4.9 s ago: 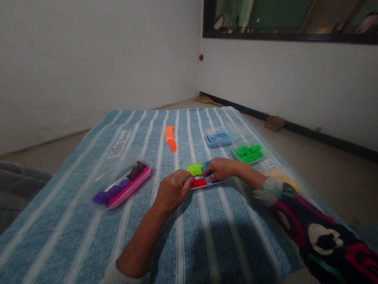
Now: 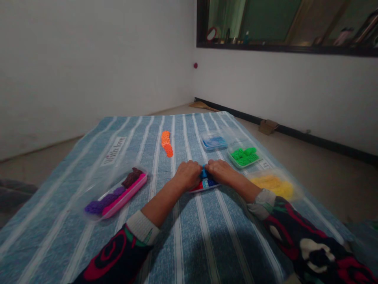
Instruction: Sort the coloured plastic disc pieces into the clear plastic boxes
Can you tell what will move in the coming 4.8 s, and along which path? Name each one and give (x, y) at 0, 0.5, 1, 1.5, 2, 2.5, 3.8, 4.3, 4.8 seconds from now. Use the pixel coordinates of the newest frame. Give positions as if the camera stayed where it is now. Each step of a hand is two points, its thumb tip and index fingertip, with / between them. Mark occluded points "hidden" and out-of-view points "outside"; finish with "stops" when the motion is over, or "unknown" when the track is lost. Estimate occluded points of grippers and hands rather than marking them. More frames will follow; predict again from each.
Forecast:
right hand: (211, 170)/(209, 172) (214, 173)/(209, 174) (213, 173)/(208, 174) (214, 173)/(209, 175) (216, 173)/(209, 175) (215, 171)/(209, 173) (211, 172)/(203, 170) (211, 167)/(203, 164) (212, 163)/(205, 160)

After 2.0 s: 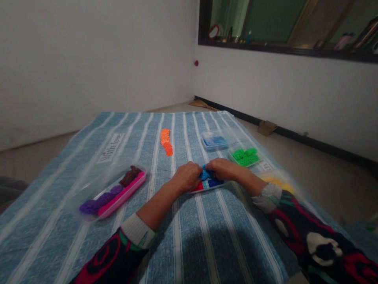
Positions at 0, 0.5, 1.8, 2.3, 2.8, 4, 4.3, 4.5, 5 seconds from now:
left hand: (199, 178)/(199, 178) (203, 176)/(202, 176) (202, 178)/(206, 177) (201, 178)/(204, 178) (200, 173)/(202, 171) (204, 171)/(207, 166) (203, 174)/(206, 166) (202, 174)/(205, 164) (201, 177)/(208, 164)
right hand: (216, 173)/(209, 174) (216, 171)/(209, 173) (211, 172)/(203, 169) (212, 167)/(203, 163) (213, 163)/(205, 159) (210, 166)/(209, 165) (211, 167)/(208, 167) (209, 167)/(208, 167) (212, 169)/(210, 165)

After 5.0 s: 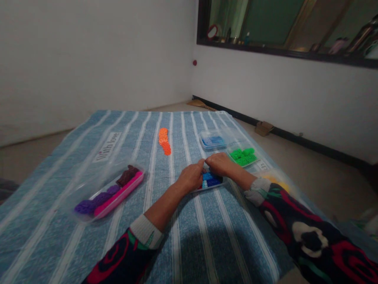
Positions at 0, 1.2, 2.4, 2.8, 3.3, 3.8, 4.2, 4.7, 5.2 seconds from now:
bunch of light blue plastic discs: (207, 172) (214, 169) (214, 169) (216, 171) (214, 170) (213, 167) (217, 168) stops
left hand: (200, 177)/(207, 163) (213, 175)/(214, 166) (212, 174)/(214, 170) (212, 174)/(214, 169) (211, 174)/(214, 166) (211, 173)/(212, 164) (212, 174)/(214, 167) (215, 173)/(216, 170) (215, 173)/(216, 172)
right hand: (211, 169)/(208, 165) (213, 167)/(220, 163) (216, 169)/(218, 163) (217, 165)/(219, 163) (211, 167)/(215, 162) (211, 165)/(217, 161) (222, 161)/(223, 161) (220, 167)/(222, 163) (222, 166)/(221, 165)

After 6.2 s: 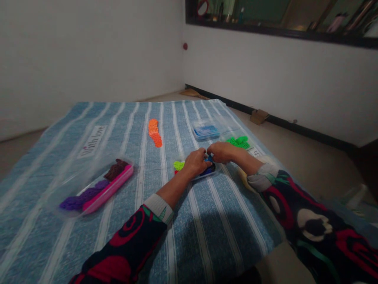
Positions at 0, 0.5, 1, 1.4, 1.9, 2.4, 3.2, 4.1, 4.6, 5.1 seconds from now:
bunch of light blue plastic discs: (209, 157) (209, 158) (209, 162) (207, 160) (207, 159) (207, 161) (206, 161) (197, 167) stops
left hand: (210, 163)/(208, 155) (210, 163)/(208, 156) (205, 165)/(208, 155) (206, 164)/(209, 155) (204, 164)/(209, 154) (204, 165)/(207, 155) (206, 164)/(207, 160) (197, 165)/(202, 161) (185, 164)/(192, 163) (186, 167)/(194, 164)
right hand: (215, 160)/(211, 158) (215, 160)/(209, 157) (213, 161)/(210, 161) (208, 164)/(210, 161) (206, 161)/(210, 159) (209, 161)/(210, 161) (209, 164)/(207, 162) (209, 165)/(207, 161) (208, 159)/(208, 157) (206, 157)/(195, 155)

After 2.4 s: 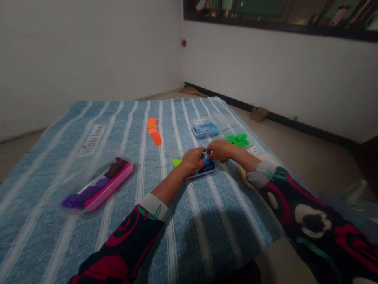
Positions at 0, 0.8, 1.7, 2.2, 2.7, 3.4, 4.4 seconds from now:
clear plastic box with red, blue and lime discs: (197, 167) (197, 167) (197, 168) (195, 170) (195, 169) (194, 170) (190, 171)
bunch of light blue plastic discs: (206, 159) (206, 159) (198, 165) stops
left hand: (204, 163)/(207, 153) (206, 162)/(207, 158) (197, 163)/(202, 159) (185, 162)/(192, 161) (186, 165)/(194, 162) (181, 158)/(190, 154) (169, 165)/(172, 163)
right hand: (209, 159)/(210, 159) (209, 162)/(207, 160) (209, 163)/(207, 159) (208, 157)/(208, 155) (206, 155)/(195, 153) (203, 161)/(194, 160) (182, 172)/(179, 169)

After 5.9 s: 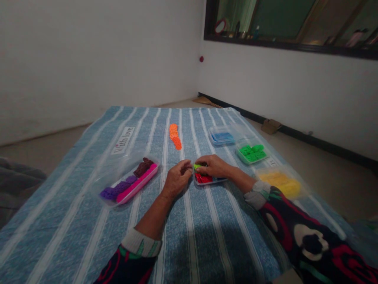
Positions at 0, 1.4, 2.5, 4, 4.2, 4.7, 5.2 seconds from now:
clear plastic box with red, blue and lime discs: (211, 175) (213, 179) (204, 166) (202, 164) (202, 164) (199, 161) (200, 161)
left hand: (192, 170)/(192, 162) (194, 177)/(191, 161) (187, 167)/(184, 158) (188, 165)/(187, 159) stops
right hand: (198, 170)/(197, 171) (189, 218)/(194, 224) (189, 183)/(190, 189) (213, 157)/(211, 153) (213, 154)/(211, 152) (207, 149)/(206, 152) (216, 149)/(215, 143)

